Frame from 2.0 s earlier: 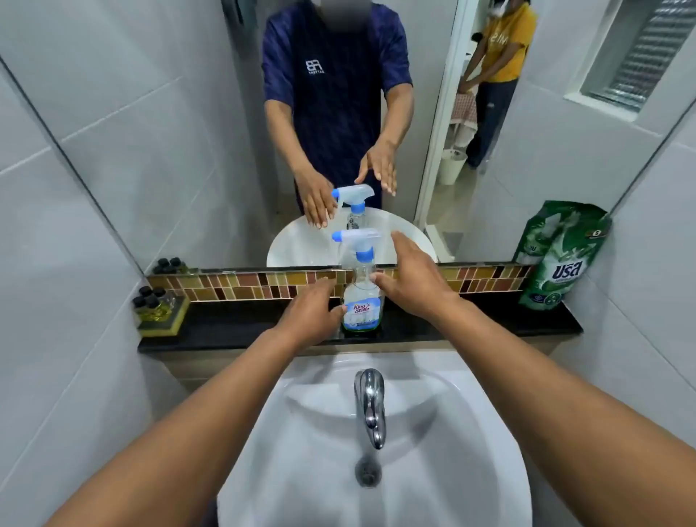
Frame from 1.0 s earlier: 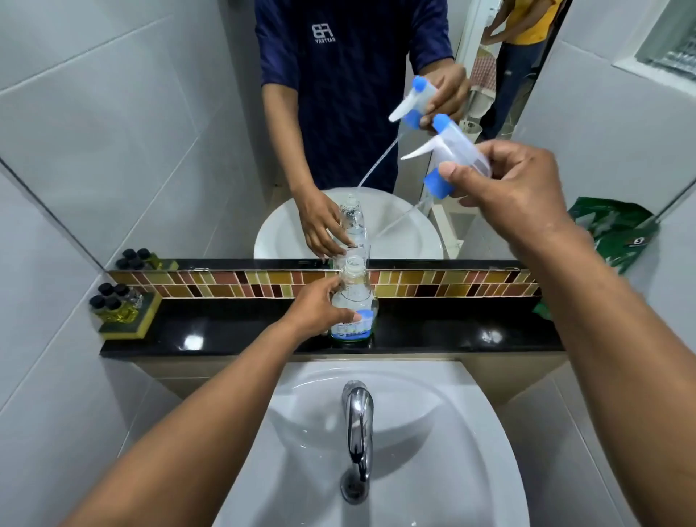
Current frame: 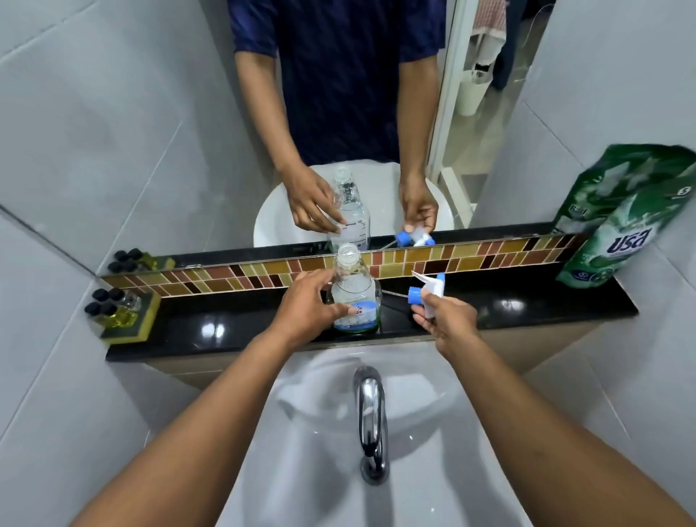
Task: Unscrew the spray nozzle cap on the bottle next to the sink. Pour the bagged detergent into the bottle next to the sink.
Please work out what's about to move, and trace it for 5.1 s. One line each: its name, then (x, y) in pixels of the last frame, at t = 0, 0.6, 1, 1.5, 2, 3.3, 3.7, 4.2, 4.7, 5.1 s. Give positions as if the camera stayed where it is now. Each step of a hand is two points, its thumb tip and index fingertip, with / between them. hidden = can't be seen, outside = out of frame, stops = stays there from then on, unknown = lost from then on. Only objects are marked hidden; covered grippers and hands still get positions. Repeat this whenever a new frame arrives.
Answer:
green detergent refill pouch: (629, 237) (629, 237) (629, 237) (689, 229) (651, 242) (474, 217) (450, 210) (443, 207) (441, 199) (439, 194)
left hand: (355, 311)/(341, 275) (340, 318)/(322, 301) (479, 322)/(478, 317) (652, 188)/(638, 191) (682, 185)/(653, 186) (348, 215)/(335, 224) (342, 229)/(335, 228) (341, 241)/(330, 242) (339, 240)/(336, 238) (338, 239)/(338, 235)
right hand: (420, 292)/(425, 298) (430, 296)/(436, 307) (617, 279)/(616, 281) (655, 259)/(648, 256) (602, 290)/(561, 295) (578, 242)/(586, 252) (558, 217)/(563, 226) (558, 193)/(559, 203) (559, 174)/(557, 188) (560, 161)/(560, 176)

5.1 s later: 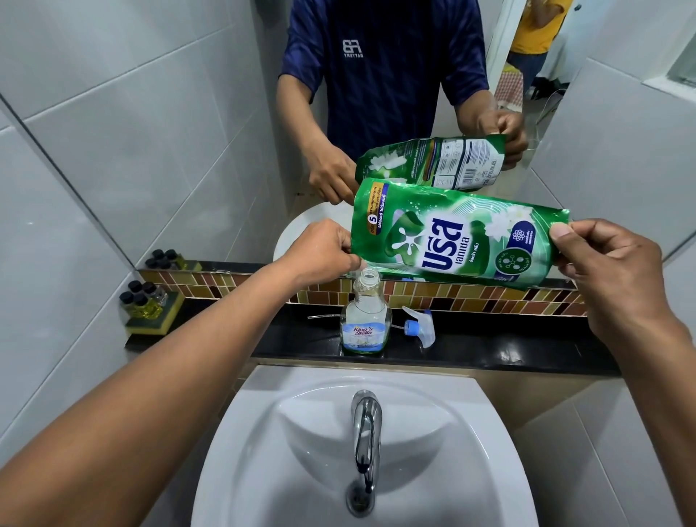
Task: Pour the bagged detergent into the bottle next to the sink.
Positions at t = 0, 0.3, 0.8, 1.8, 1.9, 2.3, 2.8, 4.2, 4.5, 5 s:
green detergent refill pouch: (455, 235) (456, 231) (457, 226) (462, 220) (462, 220) (461, 219) (460, 219) (460, 280) (549, 285) (618, 294)
left hand: (362, 263)/(361, 260) (362, 263)/(360, 260) (362, 261)/(360, 256) (366, 258)/(363, 252) (366, 259)/(363, 253) (366, 258)/(363, 252) (366, 259)/(362, 253) (422, 238)/(415, 244) (567, 230)/(562, 237) (623, 255)/(627, 249)
right hand: (556, 221)/(554, 232) (556, 215)/(555, 226) (561, 205)/(559, 218) (572, 188)/(568, 200) (572, 189)/(567, 201) (571, 188)/(569, 201) (570, 187)/(563, 201) (531, 336)/(524, 332) (580, 336)/(572, 331) (585, 350)/(577, 345)

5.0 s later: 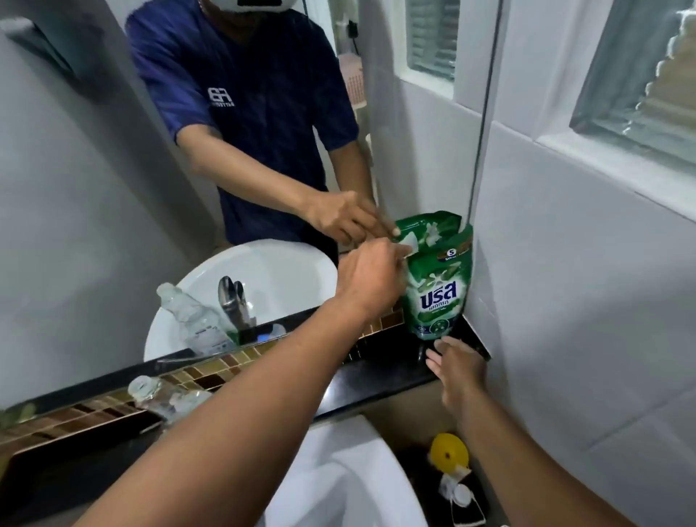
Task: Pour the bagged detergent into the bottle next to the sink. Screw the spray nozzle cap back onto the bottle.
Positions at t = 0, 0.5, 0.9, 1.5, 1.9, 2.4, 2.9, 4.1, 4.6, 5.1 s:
clear plastic spray bottle: (177, 404) (177, 404) (189, 418) (189, 418) (192, 416) (197, 416) (202, 416) (116, 480) outside outside
white and blue spray nozzle cap: (277, 390) (277, 390) (263, 384) (272, 318) (192, 319) (103, 377) (110, 385) outside outside hidden
green detergent refill pouch: (438, 289) (407, 325) stops
left hand: (395, 266)/(405, 254) (178, 464)/(181, 452) (178, 434)/(161, 401) (180, 433)/(162, 393) (179, 436)/(171, 394) (181, 438)/(178, 393) (190, 449)/(190, 407) outside/(99, 468) outside outside
right hand: (434, 353)/(432, 347) (275, 390)/(305, 372) (241, 387)/(285, 372) (230, 328)/(274, 303) (154, 349)/(198, 294) (117, 402)/(103, 377) (122, 401)/(112, 382) outside outside unknown

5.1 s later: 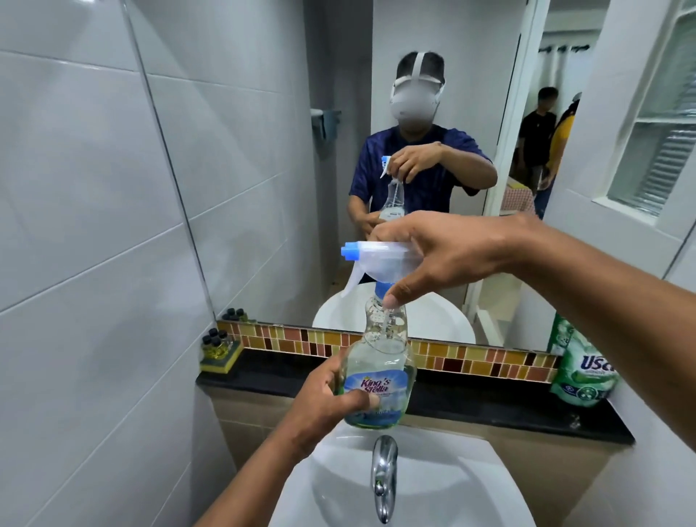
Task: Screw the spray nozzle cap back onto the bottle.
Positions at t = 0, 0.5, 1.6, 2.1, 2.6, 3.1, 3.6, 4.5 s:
clear plastic spray bottle: (378, 375) (346, 367) (329, 362) (333, 365) (336, 369) (335, 371) (337, 366) (330, 348)
white and blue spray nozzle cap: (382, 262) (332, 249) (312, 238) (320, 245) (326, 255) (326, 260) (327, 263) (328, 281)
left hand: (376, 403)/(372, 359) (338, 397)/(342, 350) (320, 390)/(332, 345) (325, 393)/(335, 346) (327, 395)/(336, 351) (331, 393)/(338, 351) (333, 389)/(340, 350) (321, 363)/(321, 343)
right hand: (375, 302)/(377, 273) (319, 288)/(332, 259) (296, 275)/(323, 253) (301, 278)/(326, 257) (311, 295)/(326, 268) (313, 296)/(331, 273) (317, 297)/(332, 276) (336, 363)/(336, 342)

